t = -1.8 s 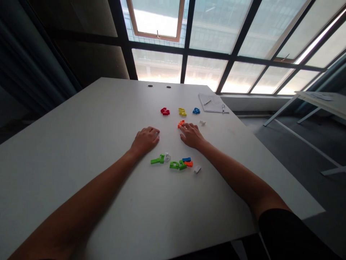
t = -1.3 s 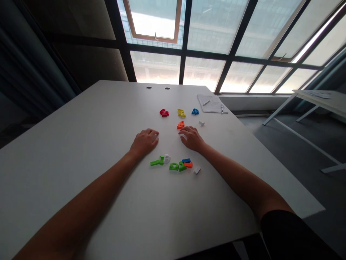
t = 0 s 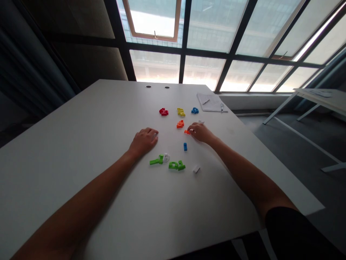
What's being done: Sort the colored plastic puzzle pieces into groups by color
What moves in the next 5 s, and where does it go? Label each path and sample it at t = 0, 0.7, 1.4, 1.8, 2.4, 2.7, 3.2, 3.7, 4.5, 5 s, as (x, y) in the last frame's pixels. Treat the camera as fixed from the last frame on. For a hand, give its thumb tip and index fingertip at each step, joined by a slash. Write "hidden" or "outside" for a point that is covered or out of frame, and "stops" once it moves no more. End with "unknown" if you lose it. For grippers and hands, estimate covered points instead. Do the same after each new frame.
blue puzzle piece: (185, 147) (185, 147) (185, 147) (185, 147) (186, 147) (197, 132) (201, 114) (199, 114) (198, 113) (196, 113)
right hand: (190, 131)/(187, 132) (190, 129)/(185, 124) (189, 130)/(185, 126) (190, 130)/(186, 124) (186, 146)/(184, 145) (199, 132)/(198, 131) (204, 115)/(203, 114) (201, 116)/(200, 114) (200, 114)/(200, 112) (185, 155)/(184, 155)

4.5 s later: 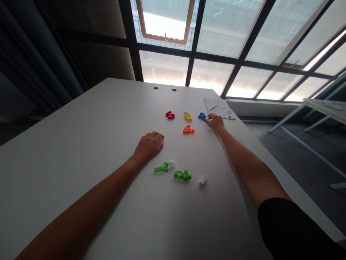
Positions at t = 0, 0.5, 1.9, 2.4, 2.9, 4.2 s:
small green puzzle piece: (187, 176) (187, 176) (175, 147) (171, 128) (169, 127) (169, 127)
short green puzzle piece: (166, 166) (166, 166) (166, 166) (166, 166) (166, 166) (169, 158)
right hand: (208, 120)/(207, 117) (193, 165)/(191, 165) (177, 149)/(175, 148) (173, 130)/(172, 130) (172, 128)/(167, 124) (170, 154)/(170, 155)

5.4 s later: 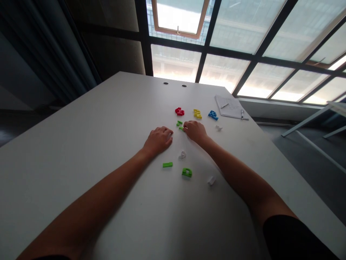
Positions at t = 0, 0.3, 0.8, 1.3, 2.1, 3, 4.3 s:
long green puzzle piece: (168, 165) (168, 165) (168, 165) (168, 165) (168, 165) (180, 131) (178, 124)
right hand: (184, 128)/(184, 129) (183, 127)/(185, 127) (182, 125)/(184, 126) (184, 125)/(183, 124) (170, 156)/(170, 153) (182, 132)/(181, 134) (179, 131)/(177, 126)

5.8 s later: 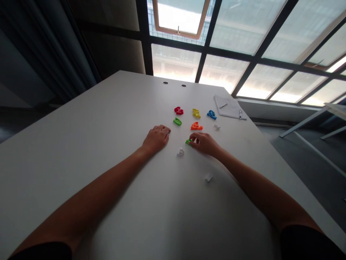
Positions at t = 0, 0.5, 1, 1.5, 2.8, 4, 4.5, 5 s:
green D-shaped puzzle piece: (189, 142) (176, 129) (174, 124) stops
rounded white puzzle piece: (181, 152) (181, 152) (181, 152) (181, 152) (212, 132) (217, 127) stops
right hand: (189, 143)/(190, 142) (176, 130)/(176, 130) (176, 127)/(174, 126) (181, 128)/(178, 127) (215, 134)/(212, 130) (215, 128)/(217, 123) (215, 127)/(219, 120) (216, 129)/(216, 123)

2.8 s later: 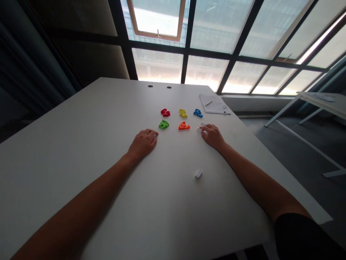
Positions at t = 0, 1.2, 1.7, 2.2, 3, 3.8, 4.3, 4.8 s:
rounded white puzzle piece: (200, 130) (204, 124) stops
straight white puzzle piece: (198, 174) (198, 174) (198, 174) (198, 174) (198, 174) (208, 135) (207, 128) (207, 126)
right hand: (203, 132)/(199, 129) (203, 126)/(204, 121) (203, 125)/(205, 118) (204, 127)/(203, 121) (198, 171)/(194, 165) (210, 135)/(208, 136) (209, 130)/(207, 131) (211, 128)/(207, 127)

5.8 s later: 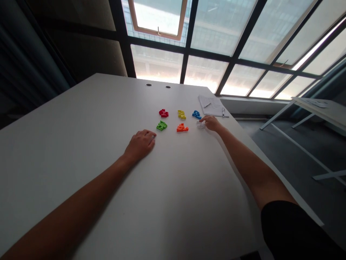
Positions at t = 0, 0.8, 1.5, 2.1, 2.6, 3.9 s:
left hand: (153, 140)/(155, 136) (153, 139)/(155, 136) (149, 155)/(153, 154) (161, 180)/(162, 150) (161, 169)/(162, 150) (156, 160)/(160, 151)
right hand: (207, 122)/(199, 122) (207, 123)/(202, 121) (172, 171)/(171, 151) (173, 174)/(175, 150) (172, 174)/(174, 150) (180, 160)/(176, 149)

